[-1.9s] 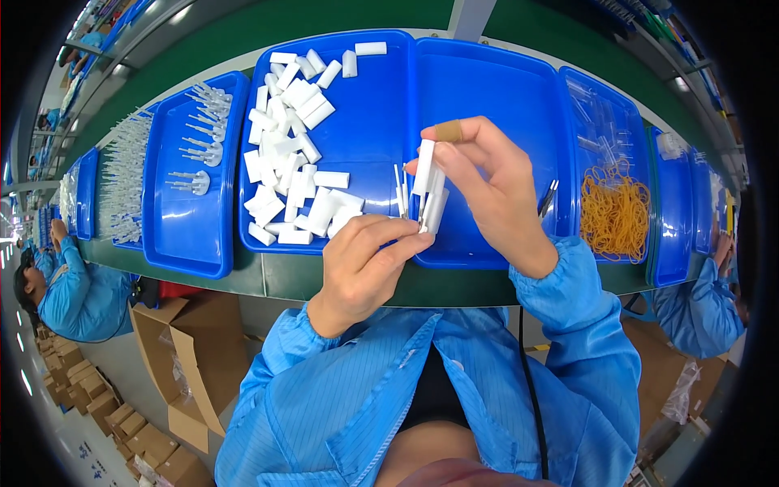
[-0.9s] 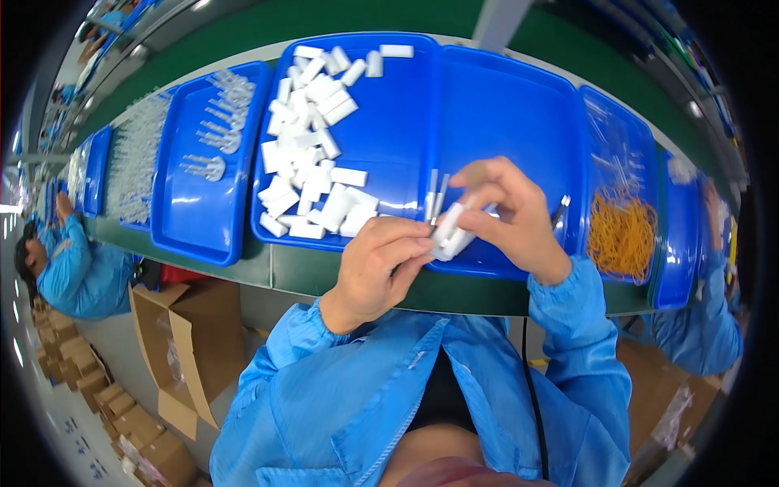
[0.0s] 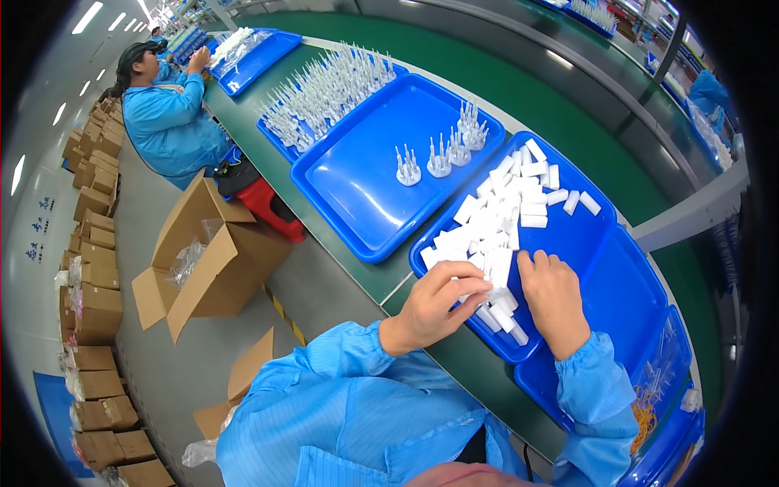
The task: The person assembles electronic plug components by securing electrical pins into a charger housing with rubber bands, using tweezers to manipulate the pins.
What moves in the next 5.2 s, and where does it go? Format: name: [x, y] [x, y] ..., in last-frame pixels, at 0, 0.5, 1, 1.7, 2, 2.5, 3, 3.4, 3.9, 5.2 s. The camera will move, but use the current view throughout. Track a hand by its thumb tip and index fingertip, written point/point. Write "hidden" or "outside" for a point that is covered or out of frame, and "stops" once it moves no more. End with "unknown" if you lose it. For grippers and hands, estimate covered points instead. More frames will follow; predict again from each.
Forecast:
white multi-pin plug base: [494, 280] [527, 317] [540, 344] [542, 344] [543, 342] [551, 357] [532, 328] [518, 304] [519, 315] [531, 349]
white plastic sleeve: [571, 282] [594, 284] [586, 325] [587, 318] [584, 319] [569, 359] [551, 322] hidden hidden hidden
white plastic sleeve: [533, 220] [533, 220] [533, 220] [533, 220] [533, 220] [533, 220] [533, 220] hidden hidden [569, 316]
left hand: [480, 293]/[486, 283] [499, 342]/[525, 336] [513, 361]/[539, 359] [517, 348]/[538, 352] [519, 350]/[538, 351] [529, 362]/[545, 358] [513, 342]/[524, 334] [501, 316]/[509, 298] [502, 320]/[507, 298] [504, 370]/[532, 368]
right hand: [534, 278]/[528, 259] [597, 284]/[602, 264] [594, 322]/[597, 311] [602, 313]/[594, 300] [598, 316]/[593, 305] [576, 350]/[583, 342] [556, 325]/[563, 303] [543, 228]/[535, 212] [537, 256]/[536, 248] [578, 312]/[577, 298]

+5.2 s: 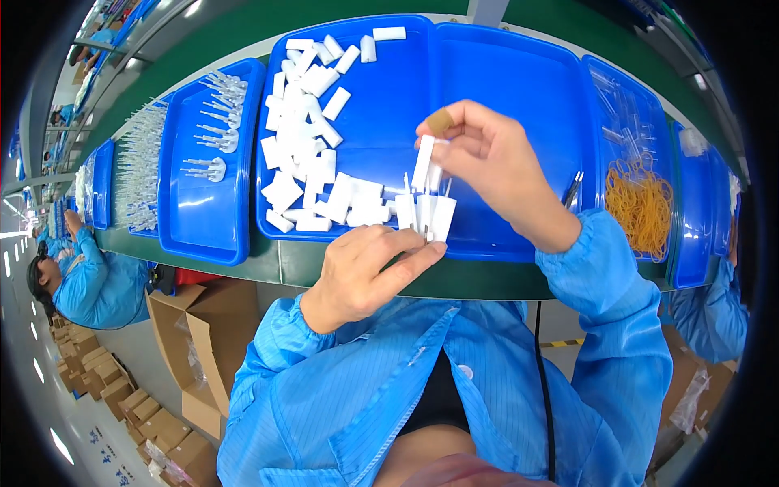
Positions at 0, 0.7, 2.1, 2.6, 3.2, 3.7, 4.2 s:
white multi-pin plug base: [424, 223] [430, 224] [360, 204] [401, 206] [443, 215] [459, 200] [442, 197]
white plastic sleeve: [422, 162] [441, 207] hidden hidden hidden hidden hidden
white plastic sleeve: [336, 103] [336, 103] hidden [441, 125] [469, 165] [480, 184] [454, 199]
left hand: [416, 263]/[438, 243] [420, 264]/[444, 247] [353, 229]/[355, 218] [386, 252]/[404, 226] [428, 258]/[450, 241] [441, 246]/[460, 230] [421, 237]/[427, 216]
right hand: [435, 148]/[425, 133] [462, 175]/[448, 171] [358, 114]/[355, 112] [451, 129]/[434, 96] [489, 146]/[483, 130] [502, 168]/[495, 157] [472, 197]/[467, 179]

